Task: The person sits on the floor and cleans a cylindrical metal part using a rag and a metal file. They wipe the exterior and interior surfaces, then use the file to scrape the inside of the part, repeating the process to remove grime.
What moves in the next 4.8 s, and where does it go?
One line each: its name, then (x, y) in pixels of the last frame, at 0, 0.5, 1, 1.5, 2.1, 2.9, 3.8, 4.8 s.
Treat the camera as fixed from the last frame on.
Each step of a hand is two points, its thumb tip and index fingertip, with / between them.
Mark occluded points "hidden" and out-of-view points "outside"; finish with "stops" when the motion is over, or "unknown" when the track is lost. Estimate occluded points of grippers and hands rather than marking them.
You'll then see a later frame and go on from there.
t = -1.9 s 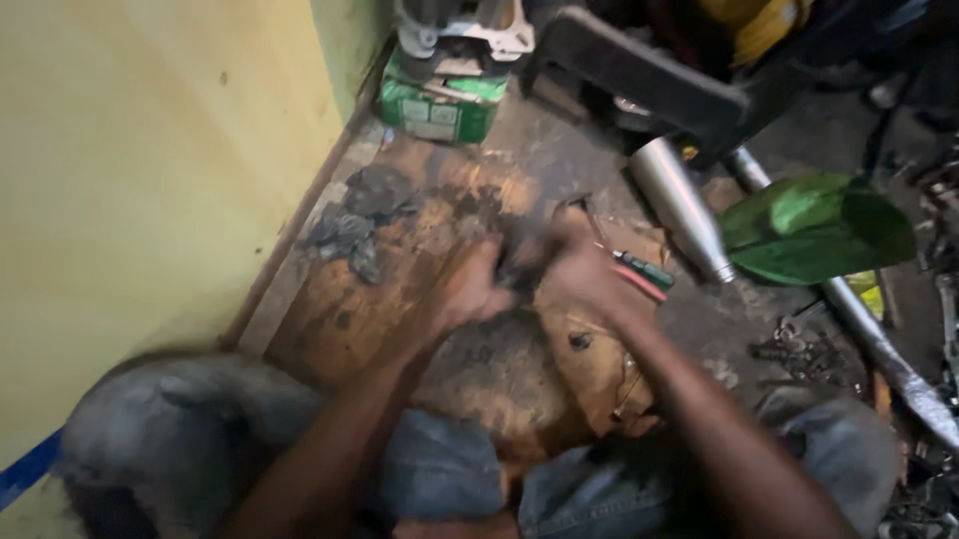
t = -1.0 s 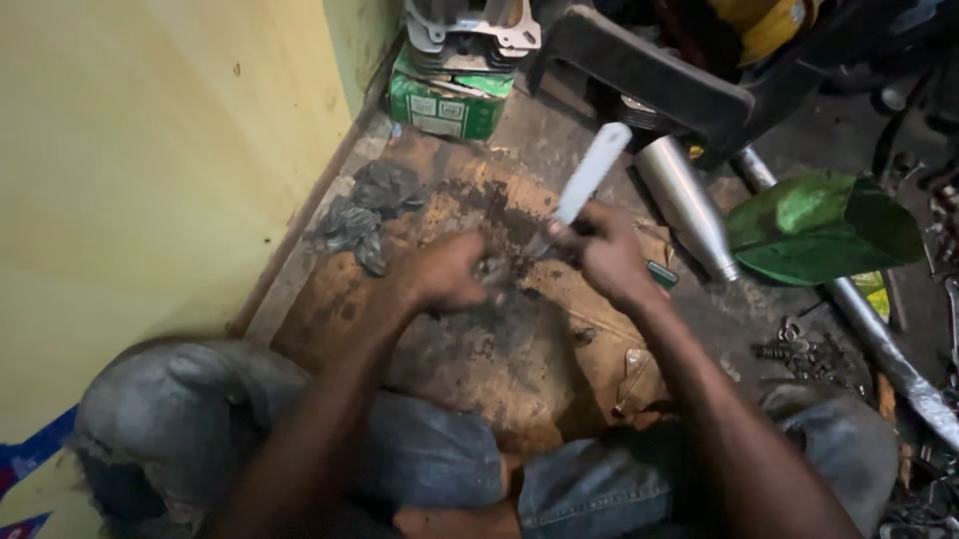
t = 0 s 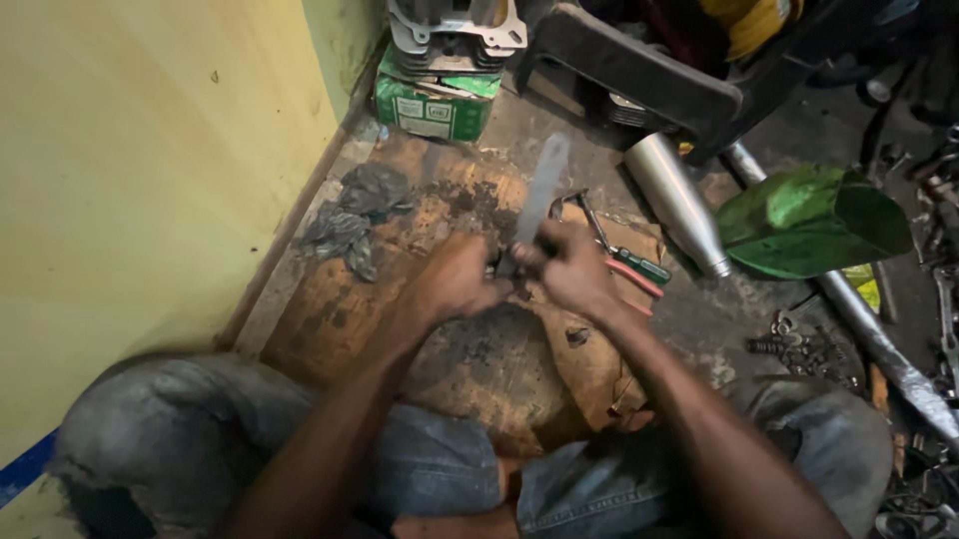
flat metal file: (539, 198) (526, 210) (648, 168) (517, 228) (584, 199) (559, 200) (587, 174) (556, 200)
small cylindrical metal part: (501, 269) (498, 276) (489, 277) (468, 270) (478, 260) stops
left hand: (507, 290)/(487, 268) (513, 287)/(516, 261) (488, 299)/(480, 269) (488, 288)/(478, 264) (489, 284)/(486, 260) (492, 278)/(490, 258) (489, 276)/(488, 254) (492, 275)/(493, 249)
right hand: (529, 240)/(531, 235) (529, 235)/(528, 228) (605, 185)/(597, 197) (506, 248)/(502, 252) (538, 224)/(540, 226) (531, 223)/(547, 234) (533, 217)/(541, 232) (527, 224)/(537, 237)

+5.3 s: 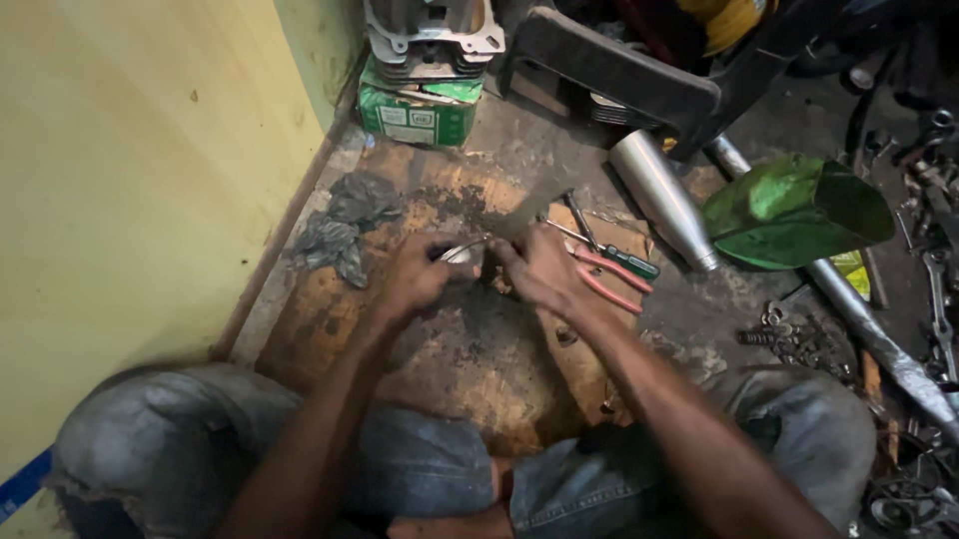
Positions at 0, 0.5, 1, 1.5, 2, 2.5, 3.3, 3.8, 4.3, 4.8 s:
flat metal file: (527, 210) (534, 218) (562, 188) (558, 205) (525, 214) (543, 188) (531, 210) (536, 198) (520, 215) (539, 192)
small cylindrical metal part: (463, 253) (466, 261) (463, 254) (480, 251) (482, 254) (479, 249) stops
left hand: (475, 276)/(473, 251) (471, 268)/(471, 245) (472, 278)/(470, 245) (484, 262)/(492, 242) (470, 265)/(479, 248) (469, 264)/(485, 240) (468, 264)/(477, 236) (466, 258)/(475, 243) (466, 263)/(485, 249) (465, 253)/(468, 226)
right hand: (498, 234)/(514, 253) (515, 221)/(520, 236) (517, 220)/(518, 236) (519, 228)/(519, 234) (504, 225)/(519, 234) (518, 200)/(514, 205) (497, 223)/(497, 223) (508, 209)/(509, 229) (491, 222)/(499, 235) (515, 202)/(517, 218)

